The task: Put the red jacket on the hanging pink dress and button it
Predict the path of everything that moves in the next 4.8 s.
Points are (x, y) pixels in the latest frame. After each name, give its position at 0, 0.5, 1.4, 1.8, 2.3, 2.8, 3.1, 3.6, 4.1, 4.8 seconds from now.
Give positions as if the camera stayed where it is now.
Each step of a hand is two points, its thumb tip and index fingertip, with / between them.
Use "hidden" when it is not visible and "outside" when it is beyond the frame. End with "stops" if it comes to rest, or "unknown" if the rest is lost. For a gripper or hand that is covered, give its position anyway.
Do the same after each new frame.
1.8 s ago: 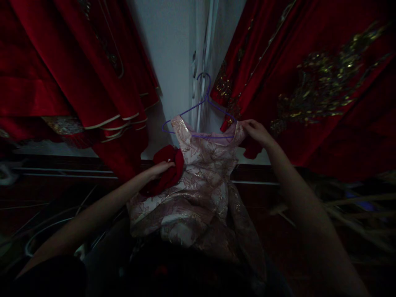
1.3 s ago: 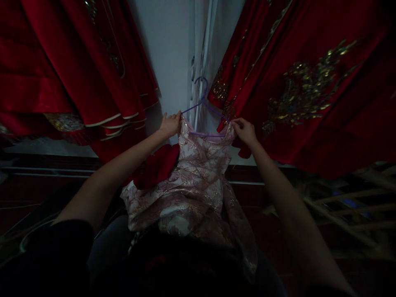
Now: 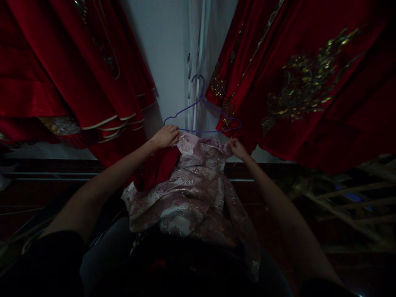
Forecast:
purple clothes hanger: (202, 112) (197, 117) (196, 117) (195, 117) (200, 115) stops
left hand: (179, 138)/(179, 136) (201, 150)/(199, 148) (192, 148)/(191, 145) (193, 149)/(191, 147) (208, 152)/(207, 151) (169, 131)/(169, 134) (157, 131)/(158, 134) (158, 129)/(159, 131) (156, 129)/(158, 130) (158, 133)/(158, 133)
right hand: (230, 143)/(230, 143) (229, 134)/(228, 133) (254, 126)/(253, 126) (254, 126)/(252, 125) (230, 112)/(231, 112) (232, 114)/(232, 118) stops

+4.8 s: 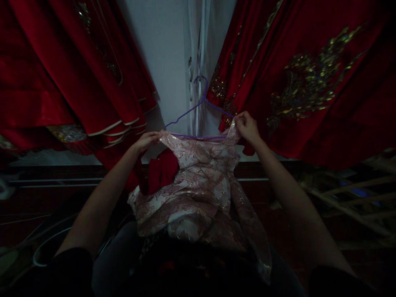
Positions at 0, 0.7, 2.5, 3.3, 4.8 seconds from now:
pink brocade dress: (198, 195) (197, 193) (197, 189) (191, 186) (199, 193)
small red jacket: (162, 170) (162, 170) (173, 141) (169, 138) (199, 123)
left hand: (162, 136)/(162, 136) (171, 116)/(171, 123) (179, 107)/(178, 115) (174, 102)/(177, 111) (183, 125)/(183, 120)
right hand: (235, 117)/(236, 119) (233, 120)/(233, 121) (209, 124)/(211, 126) (193, 127)/(194, 125) (243, 130)/(241, 122)

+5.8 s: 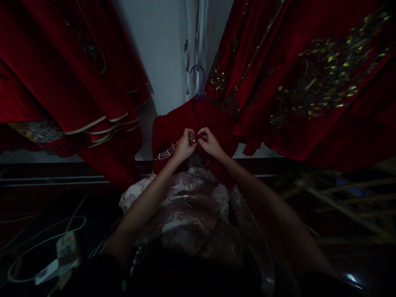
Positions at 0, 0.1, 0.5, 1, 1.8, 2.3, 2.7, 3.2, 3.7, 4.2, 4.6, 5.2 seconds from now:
left hand: (196, 143)/(196, 134) (195, 143)/(193, 133) (194, 141)/(190, 138) (196, 142)/(196, 139) (195, 142)/(195, 141) (198, 142)/(200, 139) (204, 142)/(202, 137) (208, 161)/(206, 151) (184, 158)/(186, 158) (174, 148)/(169, 142) stops
right hand: (200, 140)/(198, 134) (199, 140)/(199, 132) (198, 140)/(198, 133) (201, 137)/(198, 134) (197, 139)/(196, 132) (200, 143)/(198, 129) (213, 161)/(215, 142) (211, 150)/(212, 141) (187, 141)/(184, 138) (182, 146)/(181, 143) (182, 149)/(181, 142) (181, 150)/(187, 145)

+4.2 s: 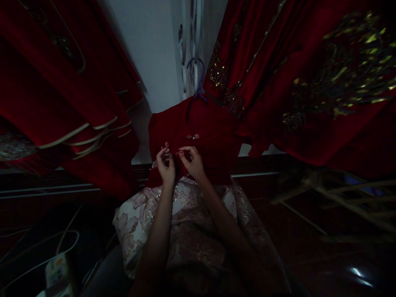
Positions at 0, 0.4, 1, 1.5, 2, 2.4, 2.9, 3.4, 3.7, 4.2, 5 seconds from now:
left hand: (172, 156)/(166, 149) (170, 155)/(165, 149) (169, 155)/(168, 148) (169, 154)/(166, 149) (170, 153)/(167, 150) (169, 153)/(167, 150) (172, 153)/(170, 151) (177, 173)/(170, 168) (178, 169)/(171, 168) (178, 173)/(174, 170) (180, 175)/(178, 174)
right hand: (181, 154)/(180, 150) (181, 157)/(179, 149) (180, 157)/(187, 151) (174, 154)/(177, 153) (174, 149)/(174, 149) (173, 151)/(172, 150) (174, 148)/(173, 147) (193, 172)/(192, 169) (195, 171)/(194, 167) (191, 174)/(192, 169) (185, 174)/(185, 171)

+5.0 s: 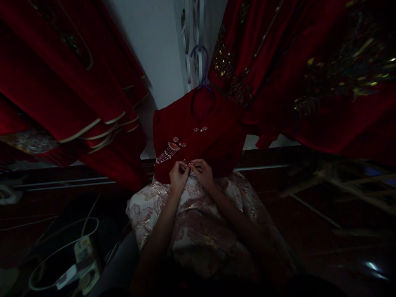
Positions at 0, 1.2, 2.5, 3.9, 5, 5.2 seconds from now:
left hand: (187, 167)/(185, 166) (188, 167)/(185, 164) (189, 166)/(189, 164) (190, 166)/(186, 164) (181, 156)/(185, 157) (177, 143)/(180, 142)

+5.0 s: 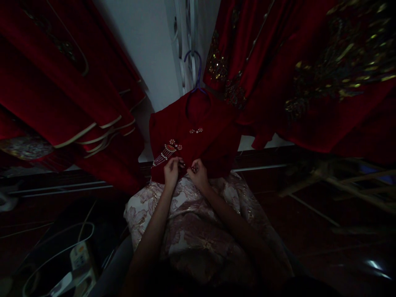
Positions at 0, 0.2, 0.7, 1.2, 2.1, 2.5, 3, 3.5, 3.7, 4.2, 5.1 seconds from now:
pink brocade dress: (193, 211) (193, 211) (193, 211) (193, 211) (193, 211) (193, 211) (193, 211) (193, 211) (193, 211) (198, 193) (197, 198)
small red jacket: (195, 138) (195, 138) (194, 138) (197, 137) (197, 140) (197, 141) (196, 115) (194, 124) (153, 160) (157, 168) (157, 168)
left hand: (178, 158)/(182, 159) (174, 145)/(176, 145) (178, 145)/(178, 146) (203, 134)/(199, 128) (197, 129)/(199, 131) (177, 126)/(172, 109) (154, 108)/(153, 106) unknown
right hand: (190, 169)/(193, 167) (191, 169)/(193, 167) (192, 169)/(194, 167) (194, 168)/(196, 167) (200, 154)/(202, 156) (198, 121)/(213, 115) (231, 108)/(232, 105) (234, 118)/(242, 115) (245, 116)/(248, 115) (238, 109)/(237, 109) (252, 117)/(251, 120)

